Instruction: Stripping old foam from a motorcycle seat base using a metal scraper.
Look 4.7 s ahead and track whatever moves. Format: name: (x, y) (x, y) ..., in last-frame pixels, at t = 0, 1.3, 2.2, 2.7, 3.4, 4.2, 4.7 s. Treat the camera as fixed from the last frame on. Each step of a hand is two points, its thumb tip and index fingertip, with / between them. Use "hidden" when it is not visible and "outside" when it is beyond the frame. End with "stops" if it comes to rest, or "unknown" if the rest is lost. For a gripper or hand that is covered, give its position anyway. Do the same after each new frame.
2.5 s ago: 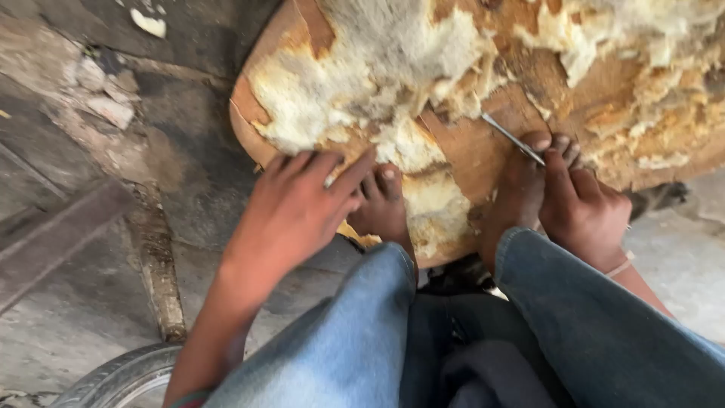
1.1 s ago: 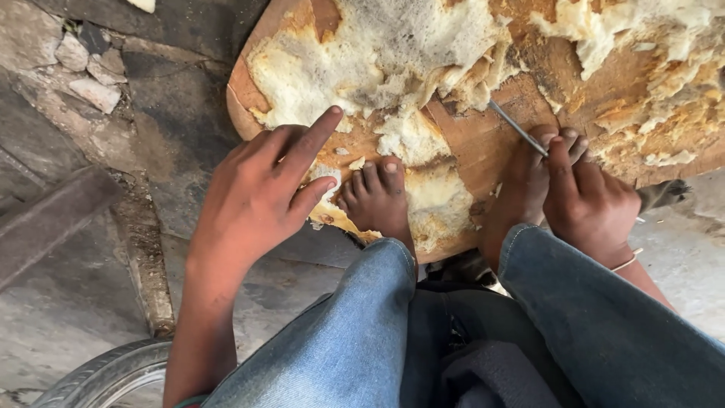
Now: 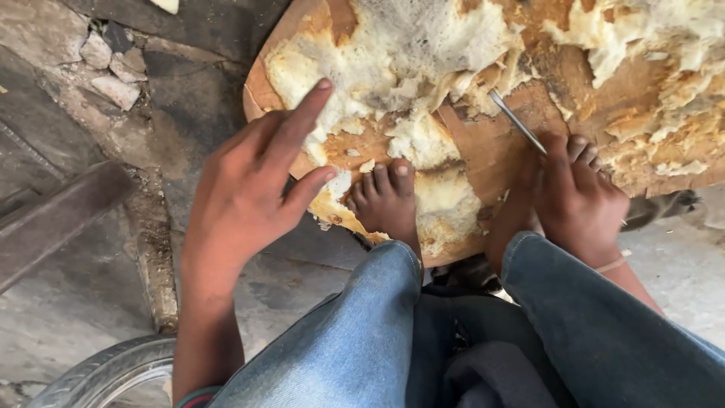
thin metal scraper: (522, 126) (604, 168) (517, 141) (523, 139) (509, 111) (489, 113) (497, 110)
left hand: (338, 172)/(325, 87) (323, 170)/(262, 89) (298, 172)/(241, 96) (498, 221)/(449, 230) (537, 128)/(558, 139) (508, 119)/(529, 134) (517, 104)/(534, 141)
right hand: (548, 152)/(553, 138) (529, 98)/(529, 91) (543, 191)/(540, 177) (539, 178)/(538, 160) (540, 154)/(535, 141) (533, 157)/(521, 133) (517, 150)/(516, 117)

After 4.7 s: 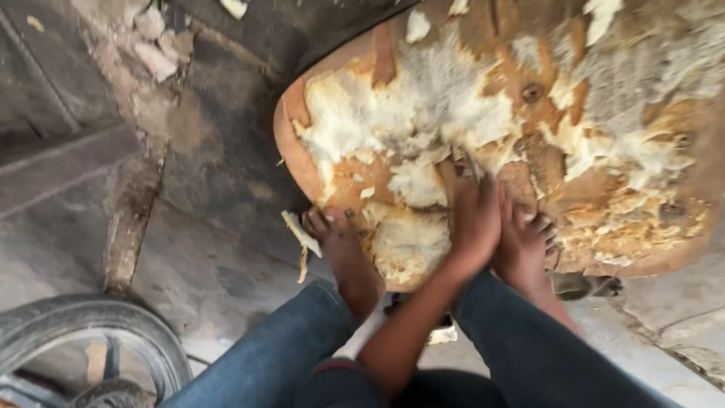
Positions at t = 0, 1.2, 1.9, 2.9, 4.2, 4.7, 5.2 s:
thin metal scraper: (477, 171) (471, 108) hidden outside (637, 130) outside hidden
left hand: (495, 171)/(500, 204) (494, 111)/(486, 140) (491, 113)/(481, 131) (437, 51)/(426, 52) (466, 64)/(452, 71) (635, 155)/(632, 150) (483, 51)/(489, 37)
right hand: (485, 207)/(490, 180) (464, 168)/(468, 166) (483, 153)/(477, 149) (715, 68)/(677, 72) (643, 175)/(615, 177) (712, 162)/(692, 163) outside

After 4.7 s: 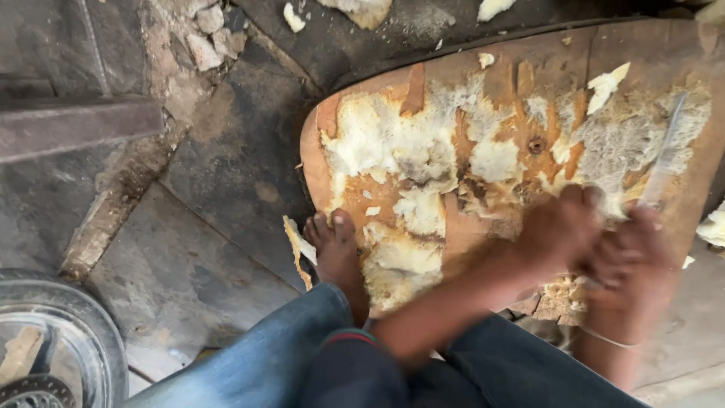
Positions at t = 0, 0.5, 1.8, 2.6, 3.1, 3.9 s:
thin metal scraper: (662, 164) hidden (522, 248) (496, 251) (492, 247) (499, 242)
left hand: (591, 205)/(590, 201) (480, 101)/(486, 92) (487, 199)/(511, 148) (469, 157)/(509, 150) (468, 155)/(509, 150) (457, 152)/(507, 149)
right hand: (649, 216)/(634, 213) outside/(718, 303) (519, 300)/(519, 284) (500, 294)/(506, 277) (497, 289)/(503, 275) (504, 287)/(510, 271)

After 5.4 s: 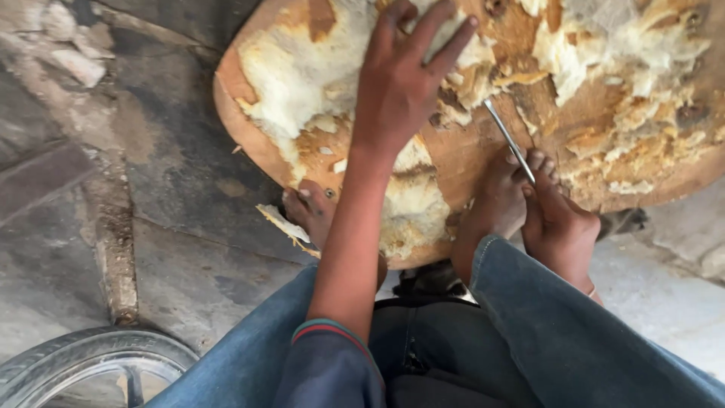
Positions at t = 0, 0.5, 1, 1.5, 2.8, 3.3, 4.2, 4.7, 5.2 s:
thin metal scraper: (510, 141) (514, 134) (496, 108) (492, 116) (480, 113) (479, 107) (449, 49) (429, 12) outside
left hand: (418, 49)/(471, 27) (432, 51)/(466, 25) (436, 46)/(470, 20) (430, 52)/(468, 25) (401, 30)/(415, 17) outside outside outside outside
right hand: (530, 190)/(535, 165) (544, 191)/(545, 163) (530, 166)/(520, 134) (529, 181)/(519, 154) (510, 158)/(504, 135) (506, 153)/(506, 134) (493, 100)/(486, 75) (494, 83)/(477, 50) (495, 58)/(484, 25)

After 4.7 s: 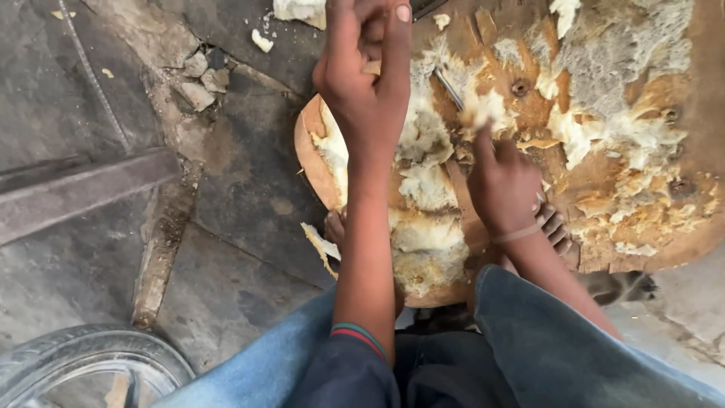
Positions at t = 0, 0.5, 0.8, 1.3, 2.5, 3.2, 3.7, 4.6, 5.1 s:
thin metal scraper: (451, 93) (449, 73) (515, 166) (524, 186) (511, 145) (536, 155) (532, 169) (496, 169) (482, 169)
left hand: (393, 21)/outside (370, 40)/(357, 15) (397, 42)/(394, 26) (433, 29)/(433, 7) (382, 36)/(376, 22) (352, 33)/(338, 12) (335, 47)/(288, 9) (329, 60)/(317, 35) (360, 40)/(357, 36)
right hand: (496, 148)/(484, 122) (497, 130)/(490, 105) (537, 207)/(532, 197) (555, 237)/(548, 210) (562, 188)/(545, 162) (583, 186)/(564, 163) (573, 203)/(560, 181) (510, 196)/(506, 175) (497, 198)/(501, 171)

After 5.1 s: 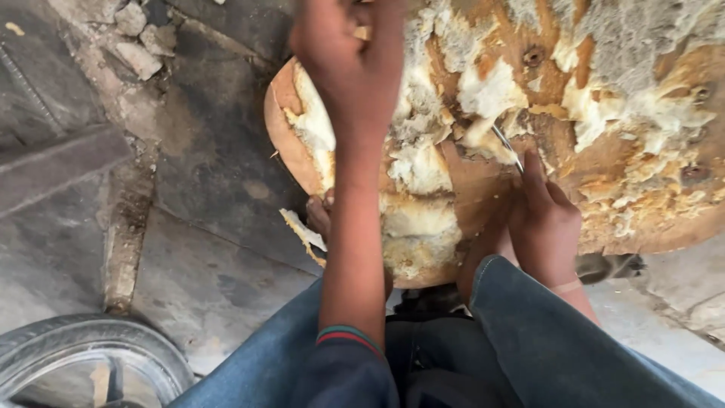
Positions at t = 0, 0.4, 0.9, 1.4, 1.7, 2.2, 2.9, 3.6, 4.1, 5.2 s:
thin metal scraper: (509, 148) (510, 169) (493, 145) (489, 91) (487, 89) (484, 85) (479, 78) (499, 150) (548, 182) (555, 188)
ragged cream and orange foam piece: (489, 91) (489, 91) (489, 91) (511, 77) (512, 75) (489, 64) (522, 54) (526, 59) outside hidden
left hand: outside (522, 188)/(467, 206) (503, 159)/(527, 178) (503, 103)/(513, 137) (511, 101)/(522, 132) (503, 105)/(511, 86) (496, 81)/(507, 112) (505, 45)/outside outside outside
right hand: (523, 183)/(532, 152) (517, 226)/(513, 186) (511, 222)/(508, 195) (506, 192)/(505, 182) (508, 180)/(504, 179) (505, 166)/(494, 174) (508, 163)/(498, 155) (511, 197)/(508, 164) (575, 243)/(566, 219) (580, 247)/(569, 225)

